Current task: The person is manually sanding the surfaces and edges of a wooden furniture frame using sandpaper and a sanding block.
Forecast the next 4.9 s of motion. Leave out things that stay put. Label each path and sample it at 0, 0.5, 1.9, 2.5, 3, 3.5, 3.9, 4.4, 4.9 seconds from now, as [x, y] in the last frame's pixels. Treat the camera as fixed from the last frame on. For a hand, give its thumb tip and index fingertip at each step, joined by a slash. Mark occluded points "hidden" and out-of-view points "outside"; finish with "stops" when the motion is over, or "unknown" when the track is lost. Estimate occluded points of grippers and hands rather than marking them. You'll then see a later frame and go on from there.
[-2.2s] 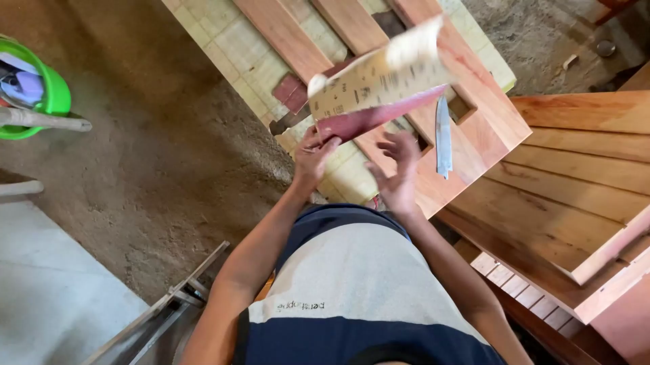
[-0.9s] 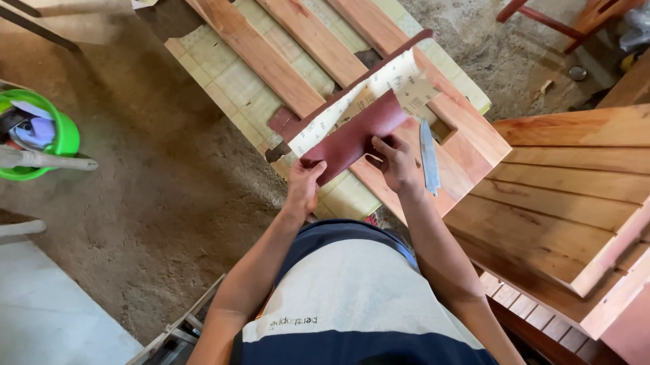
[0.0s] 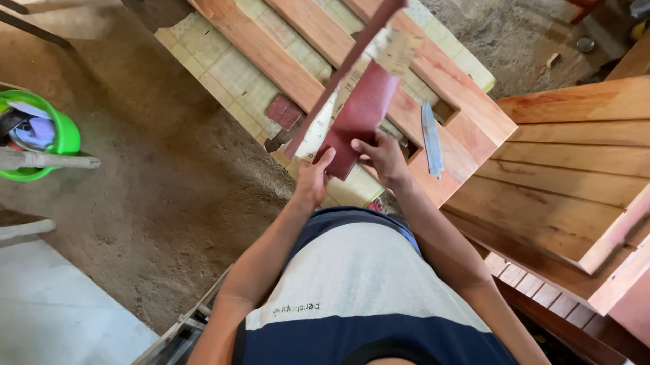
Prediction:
large sandpaper sheet, maroon with printed cream back: [353, 96] [339, 67] [338, 135] [341, 88] [377, 106] [383, 144] [384, 161] [381, 136] [420, 137]
left hand: [338, 148]/[324, 150] [338, 136]/[331, 140] [325, 183]/[329, 183] [330, 150]/[326, 147] [349, 162]/[340, 183] [341, 194]/[336, 185] [338, 199]/[339, 179] [341, 177]/[332, 162] [386, 174]/[368, 170]
right hand: [347, 141]/[352, 137] [346, 154]/[348, 153] [566, 62]/[574, 51] outside [409, 110]/[406, 110] [404, 142]/[399, 148] [411, 144]/[406, 166] [437, 142]/[426, 146] [423, 159]/[441, 153]

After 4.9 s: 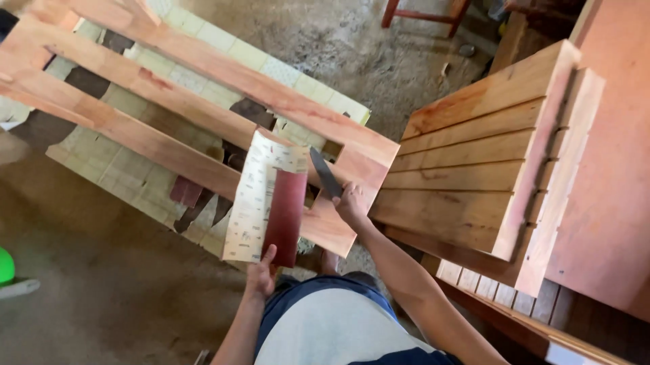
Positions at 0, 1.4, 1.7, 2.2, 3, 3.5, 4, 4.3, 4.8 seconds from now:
large sandpaper sheet, maroon with printed cream back: [268, 201] [217, 260] [217, 260] [217, 260] [217, 260] [303, 199] [341, 201] [335, 192] [327, 194]
steel knife blade: [326, 174] [167, 252] [111, 224] [125, 256] [239, 267] [358, 290] [362, 302] [327, 280] [309, 281]
left hand: [276, 233]/[267, 231] [291, 177]/[296, 170] [241, 134]/[270, 139] [235, 186]/[250, 196] [289, 270]/[278, 273] [332, 239]/[329, 208] [344, 223]/[337, 213] [344, 226]/[339, 191] [349, 229]/[342, 195]
right hand: [332, 200]/[346, 189] [296, 226]/[282, 210] [183, 172]/[197, 175] [266, 195]/[255, 197] [275, 282]/[278, 278] [359, 302]/[359, 308] [353, 306]/[357, 317] [313, 296]/[324, 301] [306, 291]/[312, 300]

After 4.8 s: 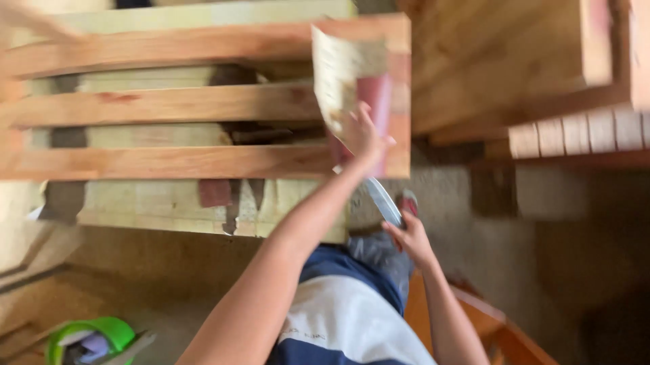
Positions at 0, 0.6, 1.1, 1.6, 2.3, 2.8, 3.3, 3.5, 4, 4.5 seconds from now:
large sandpaper sheet, maroon with printed cream back: [351, 91] [383, 109] [377, 104] [426, 94] [427, 88] [414, 83] [420, 63] [418, 57] [412, 61] [383, 57]
steel knife blade: [384, 203] [395, 188] [398, 182] [442, 176] [398, 194] [411, 171] [404, 151] [405, 145] [415, 144] [431, 114]
left hand: [392, 141]/[366, 108] [397, 137]/[379, 113] [395, 137]/[393, 110] [405, 147]/[394, 109] [393, 164]/[396, 111] [395, 164]/[389, 113] [397, 176]/[389, 118] [396, 179]/[388, 118] [373, 186]/[384, 137] [380, 130]/[373, 140]
right hand: [382, 224]/[393, 229] [386, 196]/[398, 202] [390, 188]/[405, 195] [447, 203]/[449, 197] [408, 216]/[424, 215] [410, 190]/[425, 193] [400, 163]/[411, 162] [408, 161]/[419, 159] [422, 163]/[432, 160] [414, 155]/[436, 145]

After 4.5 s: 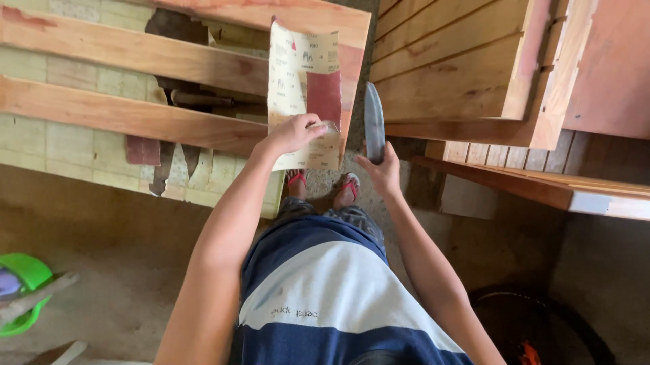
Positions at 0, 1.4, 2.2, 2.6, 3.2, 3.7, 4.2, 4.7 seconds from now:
large sandpaper sheet, maroon with printed cream back: [304, 96] [300, 98] [301, 91] [304, 104] [310, 100] [322, 140] [321, 138] [300, 134]
steel knife blade: [374, 124] [347, 87] [341, 88] [369, 147] [377, 174] [374, 165] [336, 166] [352, 130]
left hand: [324, 130]/[317, 137] [309, 129]/[325, 113] [318, 139]/[327, 122] [319, 119]/[362, 91] [331, 130]/[326, 132] [282, 128]/[285, 124] [308, 114]/[306, 116] [249, 150]/[246, 156]
right hand: [351, 158]/[373, 153] [332, 121]/[349, 120] [332, 120]/[350, 122] [356, 173]/[374, 183] [362, 200]/[372, 200] [363, 191]/[378, 197] [335, 196]/[343, 204] [345, 155]/[359, 160]

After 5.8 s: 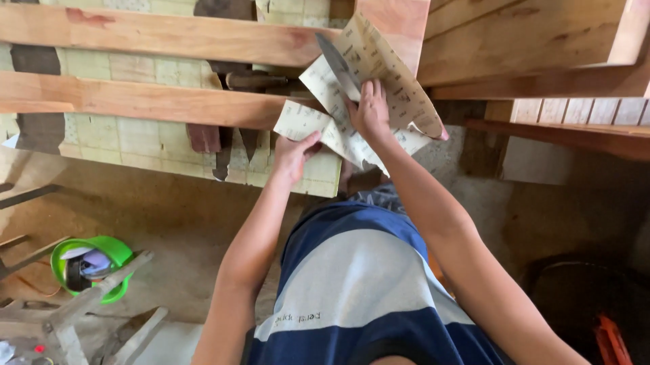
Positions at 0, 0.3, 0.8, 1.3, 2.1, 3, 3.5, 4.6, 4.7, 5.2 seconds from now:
large sandpaper sheet, maroon with printed cream back: [368, 99] [366, 95] [369, 98] [371, 96] [350, 82] [372, 67] [376, 75] [356, 124] [358, 125] [361, 133]
steel knife blade: [338, 67] [331, 73] [335, 79] [338, 80] [375, 147] [395, 164] [389, 117] [383, 117] [384, 116] [394, 108]
left hand: [323, 132]/[302, 122] [338, 127]/[324, 133] [322, 142]/[331, 131] [327, 140]/[329, 133] [358, 125]/[352, 131] [409, 105]/[435, 46] [388, 28]/[447, 33] [371, 94]/[389, 77] [372, 94]/[391, 78] [371, 96]/[390, 82]
right hand: [345, 100]/[363, 90] [343, 107]/[358, 96] [345, 110]/[359, 96] [347, 111]/[359, 96] [382, 176]/[394, 164] [394, 188]/[407, 192] [395, 139]/[402, 134] [384, 137]/[401, 137] [387, 133]/[403, 133] [403, 121]/[416, 127]

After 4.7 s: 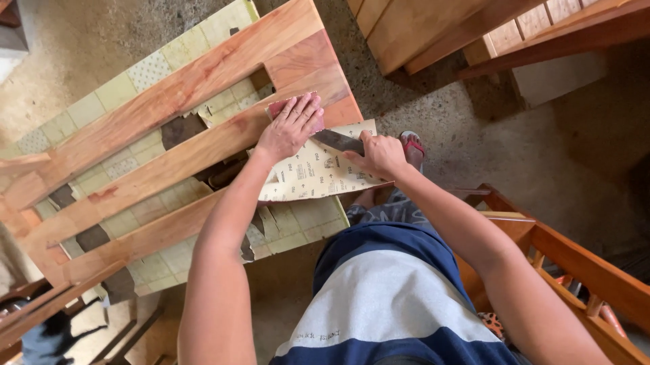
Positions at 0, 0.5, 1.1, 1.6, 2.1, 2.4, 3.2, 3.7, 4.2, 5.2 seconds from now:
large sandpaper sheet, maroon with printed cream back: [317, 164] [323, 171] [322, 165] [325, 164] [312, 154] [300, 165] outside outside hidden hidden
steel knife blade: [338, 142] [344, 129] [333, 132] [337, 99] [360, 66] [341, 110] outside hidden hidden hidden
small folded sandpaper piece: hidden hidden hidden [286, 108] [246, 121] [219, 157] [317, 248] [325, 228] [305, 210] [210, 312]
left hand: [316, 131]/[322, 110] [316, 133]/[324, 113] [310, 125]/[312, 104] [304, 129]/[309, 110] [261, 127]/[269, 118] [205, 165]/[213, 163] [305, 258]/[311, 254] [318, 235]/[318, 231] [303, 222]/[289, 218] [221, 328]/[223, 314]
right hand: [347, 156]/[366, 145] [357, 136]/[374, 133] [333, 136]/[351, 142] [353, 104]/[368, 109] [379, 85]/[386, 97] [356, 130]/[366, 131] outside outside unknown

